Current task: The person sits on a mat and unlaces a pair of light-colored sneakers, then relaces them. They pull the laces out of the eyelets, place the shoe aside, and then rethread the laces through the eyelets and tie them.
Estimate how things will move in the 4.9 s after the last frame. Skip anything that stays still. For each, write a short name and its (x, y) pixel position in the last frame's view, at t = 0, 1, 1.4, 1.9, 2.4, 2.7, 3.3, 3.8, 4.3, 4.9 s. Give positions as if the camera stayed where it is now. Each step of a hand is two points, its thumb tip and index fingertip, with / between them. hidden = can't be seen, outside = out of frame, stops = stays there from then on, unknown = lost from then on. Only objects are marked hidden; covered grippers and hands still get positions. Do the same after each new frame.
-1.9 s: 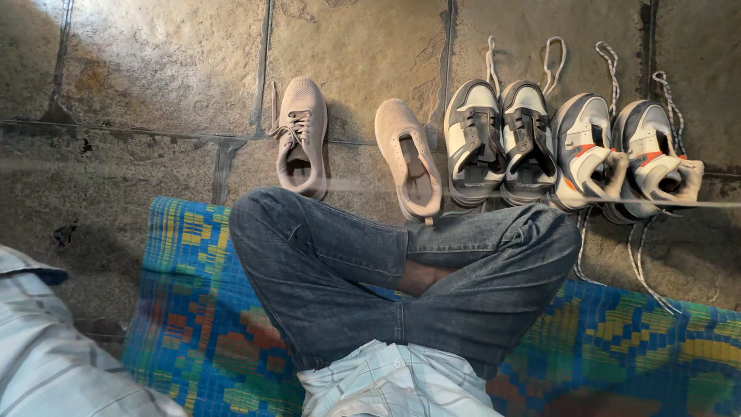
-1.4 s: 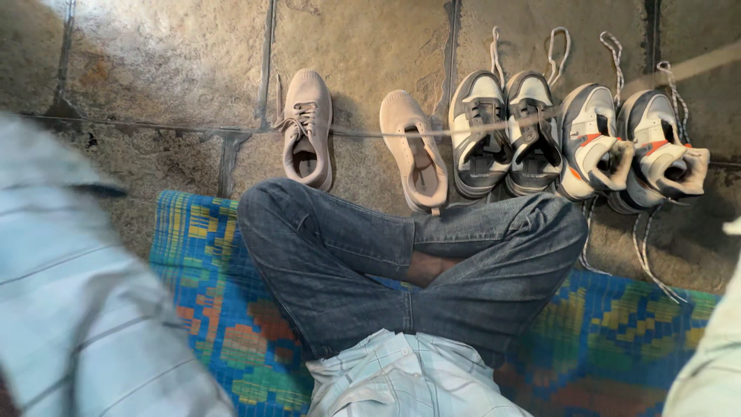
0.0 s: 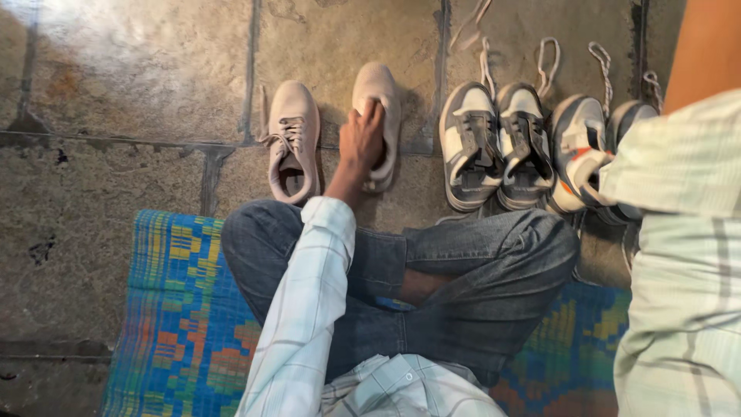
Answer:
beige knit sneaker: (294, 139) (294, 139) (294, 139) (294, 139) (294, 139) (303, 133) (297, 134) (314, 133) (298, 133) (298, 132)
beige knit sneaker: (375, 123) (369, 92) (369, 92) (369, 92) (369, 92) (369, 92) (356, 96) (369, 111) (352, 106) (352, 106)
beige shoelace: (470, 28) (452, 51) (455, 32) (379, 60) stops
beige shoelace: (288, 133) (288, 133) (288, 133) (288, 133) (288, 133) (288, 133) (288, 133) (315, 117) (295, 118) (321, 151)
black and white sneaker: (469, 146) (467, 139) (463, 99) (461, 87) (461, 87) (464, 83) (446, 83) stops
black and white sneaker: (523, 146) (523, 129) (519, 95) (526, 93) (523, 99) stops
left hand: (373, 128)/(378, 102) (446, 125)/(447, 108) (437, 94)/(436, 71) (424, 93)/(418, 77) (372, 130)/(366, 90) (343, 120)/(323, 90) (291, 151)/(295, 129) (295, 142)/(304, 119) (290, 133)/(284, 120) (283, 103)/(287, 93)
right hand: (555, 10)/(536, 5) (477, 166)/(479, 117) (478, 109)/(475, 72) (483, 89)/(508, 59) (483, 103)/(500, 72) (465, 118)/(475, 78) (340, 152)/(338, 141) (337, 154)/(342, 146) (300, 136)/(299, 129) (317, 149)/(308, 147)

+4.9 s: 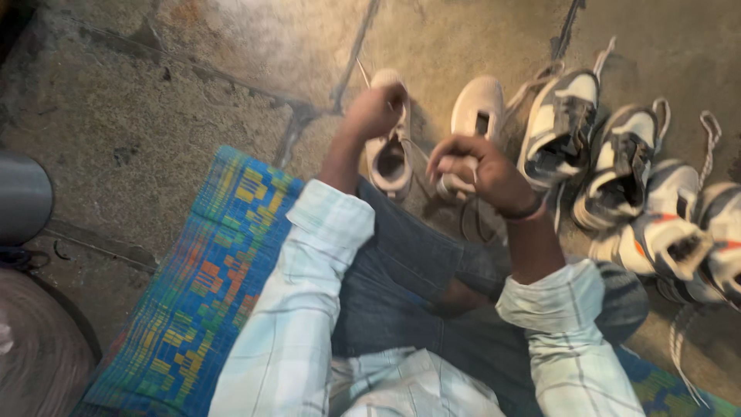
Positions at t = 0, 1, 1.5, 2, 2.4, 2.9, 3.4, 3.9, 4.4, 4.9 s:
beige knit sneaker: (389, 133) (390, 137) (387, 133) (389, 135) (388, 133) (382, 123) stops
beige shoelace: (434, 168) (388, 142) (398, 132) (402, 140) (402, 126) (388, 120) (389, 114) (393, 109) (390, 111) (396, 113)
left hand: (398, 106)/(404, 97) (364, 93)/(411, 65) (387, 145)/(387, 128) (383, 153)/(387, 126) (389, 144)/(390, 124) (382, 161)/(372, 154) (388, 136)/(375, 123) (390, 141)/(380, 127) stops
right hand: (439, 168)/(427, 162) (394, 149)/(402, 142) (405, 128)/(409, 130) (408, 138)/(406, 133) (410, 119)/(413, 118) (393, 134)/(394, 130) (391, 132)/(396, 126) (406, 112)/(407, 113) (400, 114)/(402, 113) (394, 133)/(397, 134)

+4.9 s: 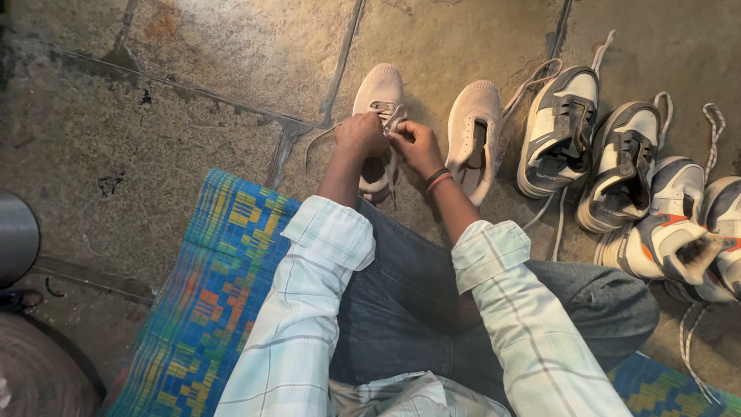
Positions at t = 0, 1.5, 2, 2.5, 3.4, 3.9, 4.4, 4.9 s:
beige shoelace: (390, 118) (405, 126) (403, 123) (412, 122) (406, 117) (404, 129) stops
left hand: (388, 144)/(373, 135) (391, 150)/(389, 147) (393, 142)/(389, 139) (404, 135)/(402, 133) (398, 152)/(397, 149) (397, 145)/(393, 148) (393, 144)/(387, 144) (400, 144)/(393, 143)
right hand: (390, 139)/(392, 139) (413, 131)/(415, 126) (401, 142)/(408, 139) (412, 141)/(411, 140) (413, 143)/(412, 141) (405, 149)/(406, 143) (409, 133)/(405, 135) (415, 130)/(416, 143)

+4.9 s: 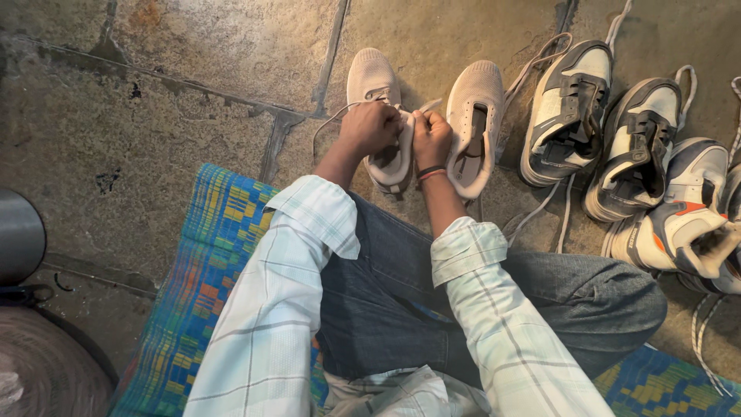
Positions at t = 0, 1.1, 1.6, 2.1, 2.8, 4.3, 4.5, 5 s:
left hand: (398, 128)/(391, 127) (398, 121)/(391, 117) (400, 125)/(395, 122) (392, 118)/(389, 124) (405, 126)/(407, 115) (399, 119)/(400, 124) (394, 121)/(395, 128) (402, 125)/(398, 122)
right hand: (415, 111)/(416, 125) (414, 115)/(409, 122) (410, 125)/(411, 122) (403, 133)/(406, 130) (412, 124)/(412, 128) (407, 126)/(411, 130) (403, 130)/(408, 129) (412, 124)/(415, 123)

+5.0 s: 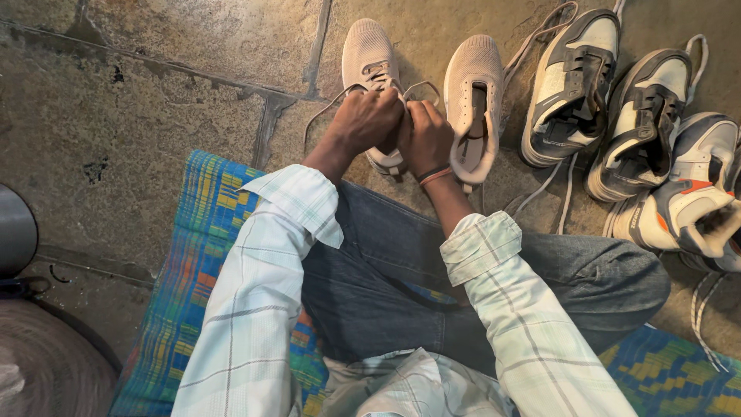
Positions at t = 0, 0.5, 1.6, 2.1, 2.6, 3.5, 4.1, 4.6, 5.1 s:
beige knit sneaker: (374, 93) (377, 95) (379, 94) (389, 97) (383, 92) (382, 103) (386, 108) (386, 110) (395, 109)
beige shoelace: (386, 81) (390, 89) (391, 82) (401, 85) (395, 81) (397, 96) (396, 101) (397, 101) (405, 97)
left hand: (394, 111)/(390, 108) (388, 107)/(392, 114) (392, 103)/(387, 102) (392, 111)/(394, 108) (394, 98)/(392, 94) (401, 132)/(403, 123) (400, 130)/(400, 125) (394, 124)/(395, 121) (399, 122)/(395, 118)
right hand: (404, 110)/(406, 109) (396, 115)/(403, 118) (401, 96)/(404, 97) (410, 105)/(411, 109) (405, 118)/(416, 111) (408, 128)/(416, 129) (406, 127)/(413, 130) (417, 123)/(412, 110) (427, 114)/(425, 109)

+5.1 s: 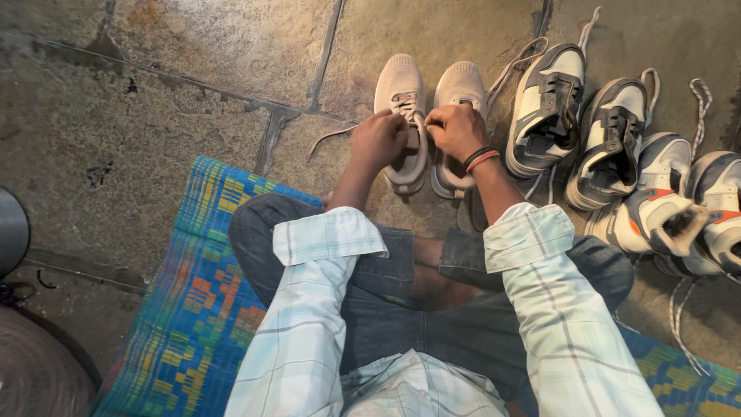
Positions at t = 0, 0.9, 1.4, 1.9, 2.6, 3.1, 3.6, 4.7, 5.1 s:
beige knit sneaker: (401, 120) (410, 121) (405, 122) (405, 116) (410, 119) (411, 119) (415, 118) stops
beige shoelace: (410, 110) (425, 129) (413, 128) (413, 110) (413, 119) (413, 118) (416, 115) (409, 116) (406, 111)
left hand: (404, 133)/(400, 129) (414, 140)/(395, 133) (405, 170)/(406, 178) (403, 128)/(401, 125) (402, 124)/(399, 121) (400, 126)/(394, 126) (399, 122)/(397, 122) (400, 124)/(395, 121) (387, 106)/(386, 115)
right hand: (429, 126)/(428, 122) (516, 119)/(511, 127) (433, 126)/(429, 121) (411, 144)/(413, 127) (399, 155)/(406, 144) (398, 159)/(407, 151) (397, 159)/(407, 149) (396, 165)/(403, 160) (394, 164)/(400, 160)

